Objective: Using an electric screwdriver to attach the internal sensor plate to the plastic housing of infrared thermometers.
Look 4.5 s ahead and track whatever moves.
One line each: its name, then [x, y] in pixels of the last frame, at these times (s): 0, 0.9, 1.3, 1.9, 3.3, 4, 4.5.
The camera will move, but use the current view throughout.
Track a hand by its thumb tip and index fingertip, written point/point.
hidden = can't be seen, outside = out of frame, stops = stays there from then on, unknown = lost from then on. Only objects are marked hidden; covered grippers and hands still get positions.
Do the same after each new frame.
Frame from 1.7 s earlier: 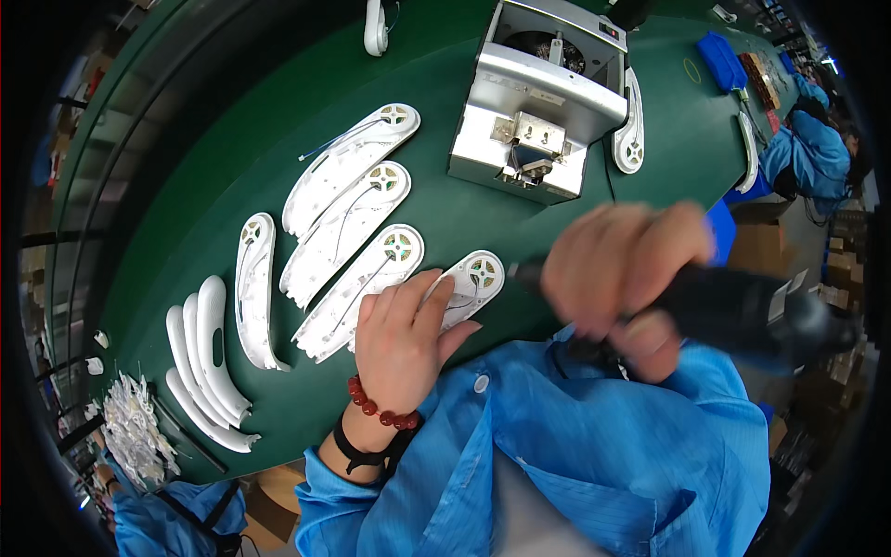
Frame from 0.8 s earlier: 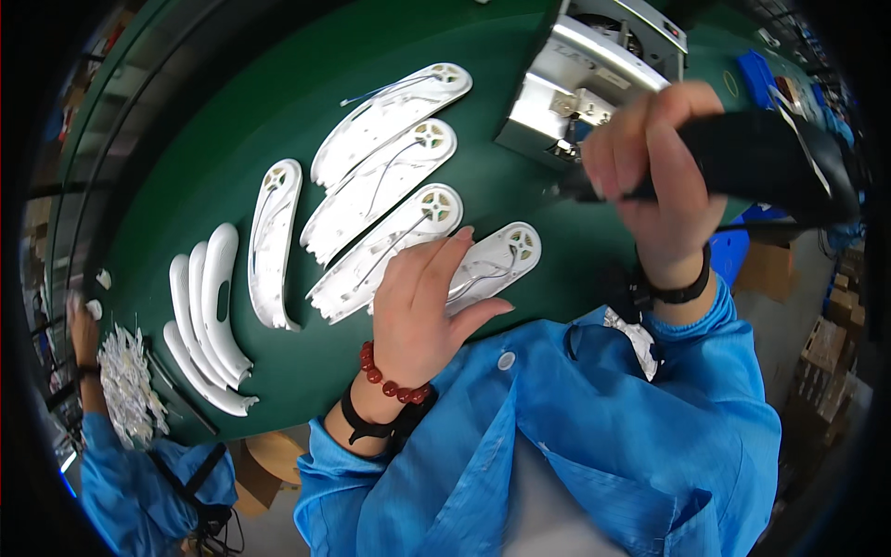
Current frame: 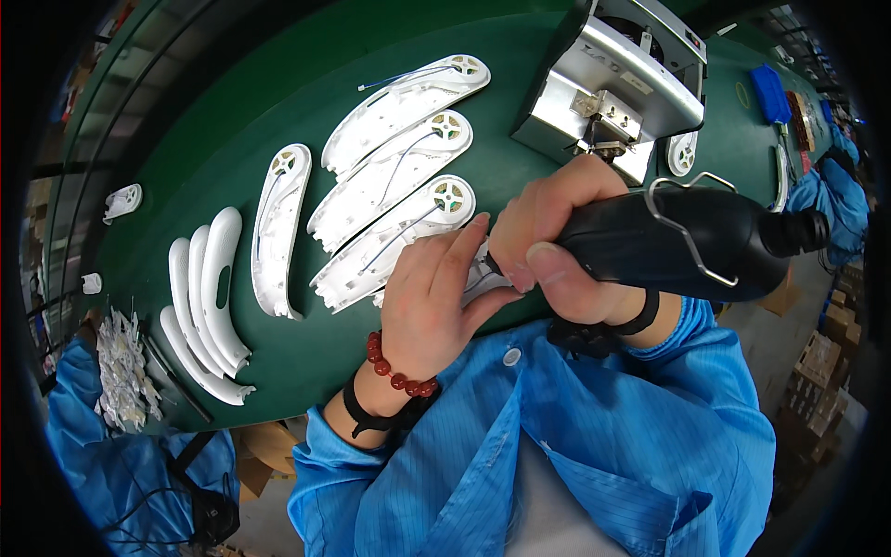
black electric screwdriver: [661, 244] hidden hidden [686, 358] [775, 134] [711, 206] [667, 179]
white housing with sensor plate: [476, 276] [277, 59] hidden hidden hidden hidden hidden
white housing with sensor plate: [278, 230] [278, 230] [278, 230] [278, 230] [476, 288] [486, 281] [487, 281]
white curved cover with slot: hidden outside outside [495, 316] [268, 228] stops
white housing shell: [123, 202] [123, 202] [123, 202] [149, 202] [238, 245] stops
left hand: [503, 295]/[480, 219] [281, 108]/[273, 38] [183, 118]/[187, 78] [190, 179]/[161, 124] [485, 334]/[472, 268] [489, 313]/[482, 253] [493, 313]/[481, 254]
right hand: [520, 262]/[538, 222] [633, 2]/outside [665, 8]/outside [647, 379]/[616, 382] [711, 94]/[708, 81] [632, 201]/[635, 172] [572, 197]/[573, 172]

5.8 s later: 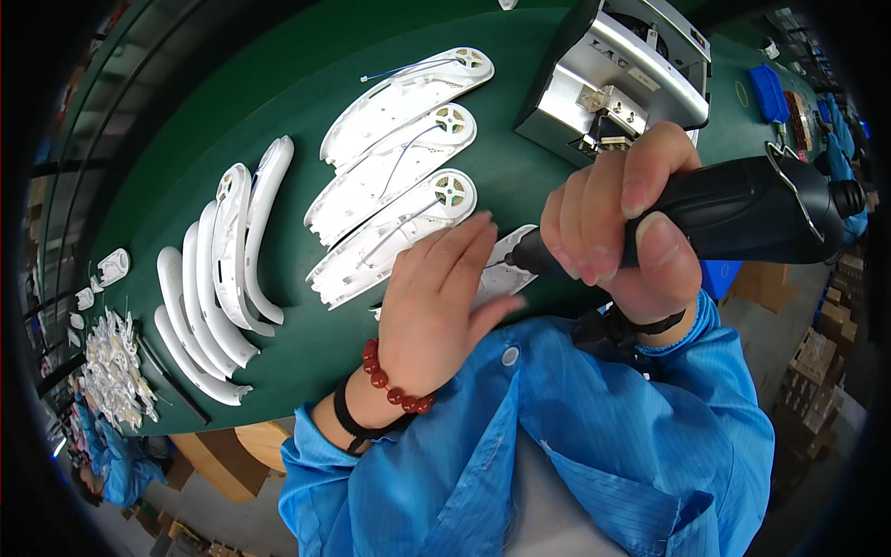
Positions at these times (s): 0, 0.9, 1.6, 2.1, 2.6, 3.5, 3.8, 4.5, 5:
black electric screwdriver: [703, 216] [665, 157] [778, 146] [766, 131] [716, 227] [705, 286] [779, 180] [744, 130] [684, 236]
left hand: [503, 299]/[491, 243] [506, 310]/[491, 245] [483, 311]/[491, 260] [485, 311]/[489, 257] [490, 303]/[492, 248] [490, 306]/[492, 249] [487, 305]/[488, 249] [490, 304]/[483, 242] [492, 300]/[478, 223]
right hand: [640, 227]/[635, 179] [537, 175]/[553, 159] [753, 112]/[745, 94] [725, 100]/[717, 87] [667, 238]/[654, 208] [591, 302]/[609, 258] [770, 146]/[755, 135] [673, 107]/[670, 94] [587, 253]/[593, 207]

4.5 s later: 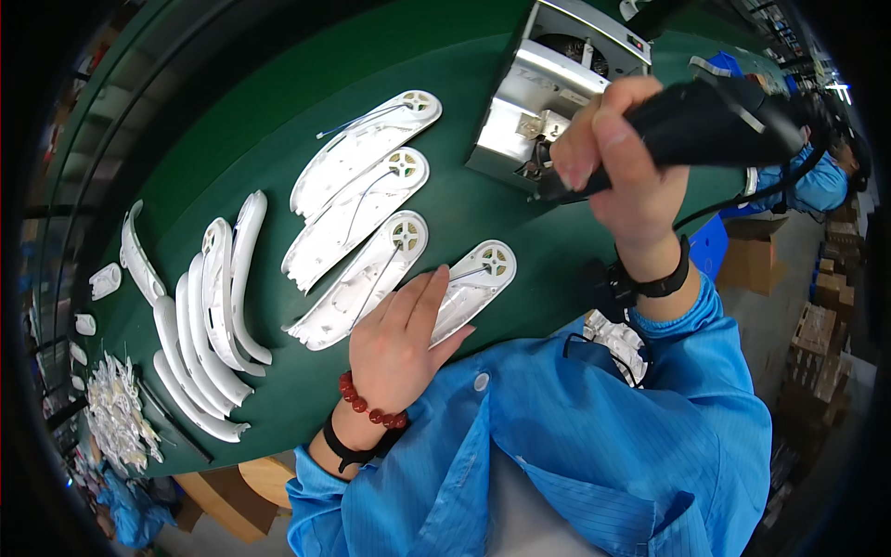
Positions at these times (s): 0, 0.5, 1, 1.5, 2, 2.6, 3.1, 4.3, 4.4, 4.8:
black electric screwdriver: [682, 132] [611, 256] [601, 226] [675, 229] [651, 245] [645, 213] [640, 210] [648, 233] [650, 229] [672, 238]
white housing with sensor plate: [462, 292] [454, 300] [453, 300] [379, 287] hidden hidden hidden hidden hidden hidden
white housing shell: [138, 258] [138, 258] [138, 258] [138, 258] [138, 258] [141, 320] [144, 181] [133, 335] [148, 342] [138, 365]
left hand: [460, 331]/[446, 274] [462, 327]/[438, 257] [463, 322]/[442, 258] [379, 336]/[353, 249] [208, 122]/[177, 111] [124, 302]/[141, 242] [169, 160]/[130, 105] [139, 321]/[144, 335] [140, 326]/[131, 351] [230, 303]/[202, 280]
right hand: [604, 123]/[601, 111] [513, 285]/[524, 238] [470, 263]/[492, 235] [667, 219]/[654, 205] [629, 226]/[630, 220] [612, 197]/[614, 189] [603, 197]/[611, 188] [626, 211]/[626, 208] [628, 206]/[630, 204] [600, 228]/[614, 217]

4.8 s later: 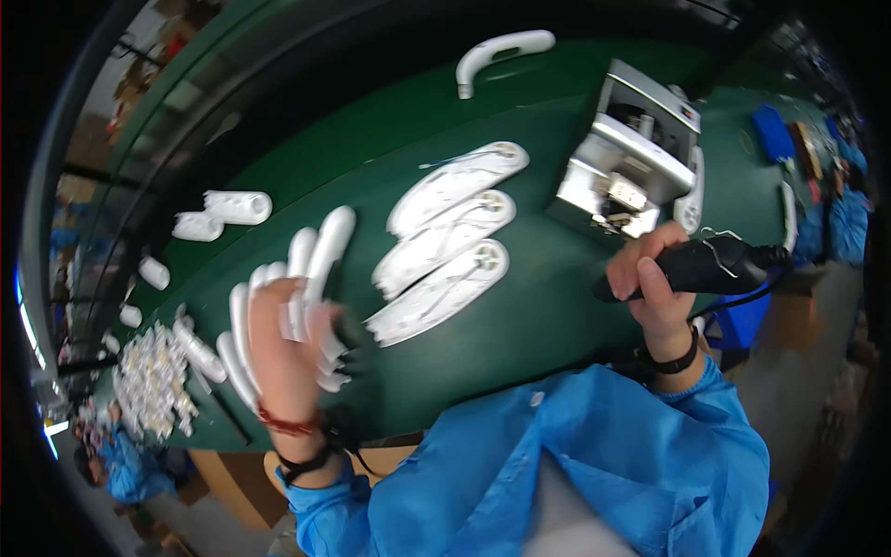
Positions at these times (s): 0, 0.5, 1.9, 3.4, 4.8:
black electric screwdriver: [693, 267] [746, 195] [646, 237] [677, 240] [720, 186]
white housing with sensor plate: [437, 295] [469, 339] [517, 331] stops
left hand: [319, 309]/[298, 283] [434, 371]/[420, 326] [518, 361]/[513, 324] [517, 360]/[505, 316] [514, 358]/[504, 316]
right hand: [638, 263]/[649, 255] [697, 172]/[701, 160] [573, 253]/[580, 239] [650, 238]/[649, 227] [682, 168]/[681, 157]

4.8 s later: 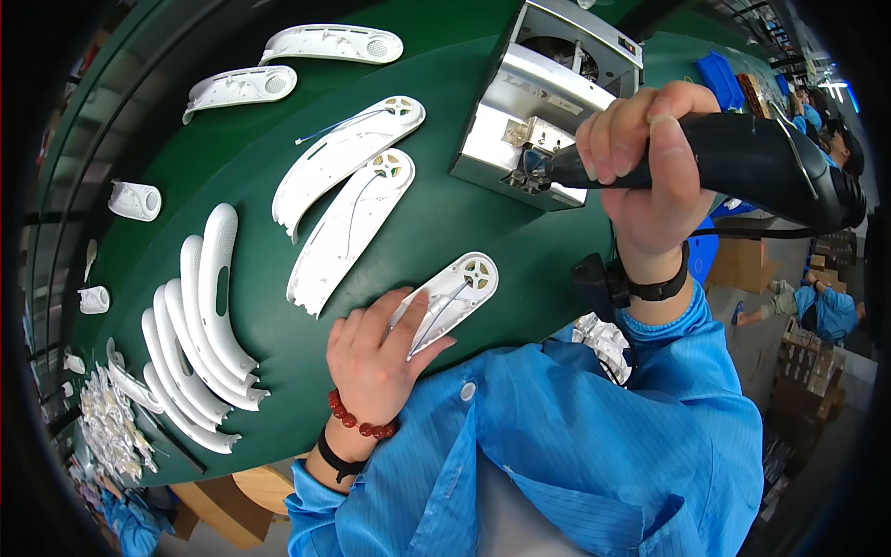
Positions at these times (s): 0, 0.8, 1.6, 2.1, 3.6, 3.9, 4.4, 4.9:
black electric screwdriver: [710, 156] [628, 259] [610, 280] [807, 191] hidden hidden hidden hidden
white housing with sensor plate: [439, 306] [434, 304] [420, 307] [266, 167] outside stops
white housing shell: [334, 43] [334, 43] [334, 43] [334, 43] outside outside outside [150, 358]
white housing shell: [239, 88] [239, 88] [239, 88] [239, 88] [435, 4] outside [74, 336] [115, 400]
left hand: [439, 343]/[420, 299] [442, 348]/[423, 328] [438, 340]/[418, 330] [270, 238]/[250, 214] [457, 12]/[468, 4] outside [88, 340]/[68, 318] [133, 388]/[110, 397]
right hand: [657, 124]/[655, 108] [523, 310]/[518, 257] [422, 328]/[446, 280] [736, 141]/[723, 136] outside outside outside [117, 382]/[120, 376]

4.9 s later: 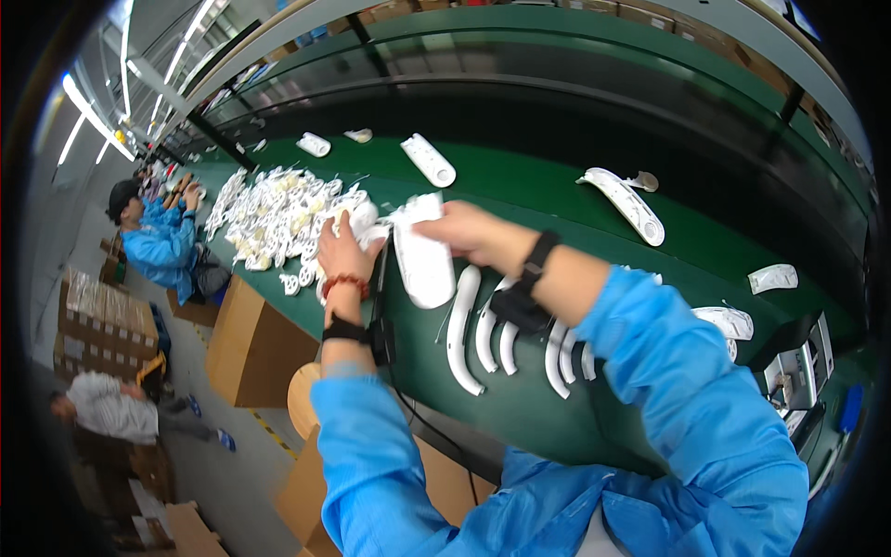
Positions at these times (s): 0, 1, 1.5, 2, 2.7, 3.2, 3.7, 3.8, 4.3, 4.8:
black electric screwdriver: hidden hidden hidden [819, 399] [806, 432] hidden [831, 449] [828, 437] [818, 441] [828, 410]
white housing with sensor plate: [721, 322] [721, 322] [721, 322] [721, 322] [725, 313] [693, 420] [676, 427] stops
white housing shell: [423, 251] [394, 236] hidden hidden hidden hidden hidden hidden hidden hidden
white housing shell: [355, 223] [358, 246] [358, 246] hidden hidden hidden hidden hidden hidden hidden
white housing shell: [625, 203] [636, 227] [398, 233] [395, 242] hidden hidden hidden hidden hidden hidden
white housing shell: [429, 160] [425, 154] [311, 212] hidden hidden hidden hidden hidden hidden hidden
left hand: [374, 241]/[344, 213] [466, 175]/[466, 169] [294, 220]/[295, 226] [316, 223]/[301, 211] [712, 318]/[726, 289] [677, 436]/[707, 393] [662, 443]/[691, 408] [660, 444]/[687, 408] [666, 443]/[690, 408] [669, 441]/[690, 407]
right hand: [411, 227]/[407, 226] [654, 239]/[651, 214] [382, 223]/[392, 210] [593, 424]/[580, 403] [802, 443]/[802, 448] unknown

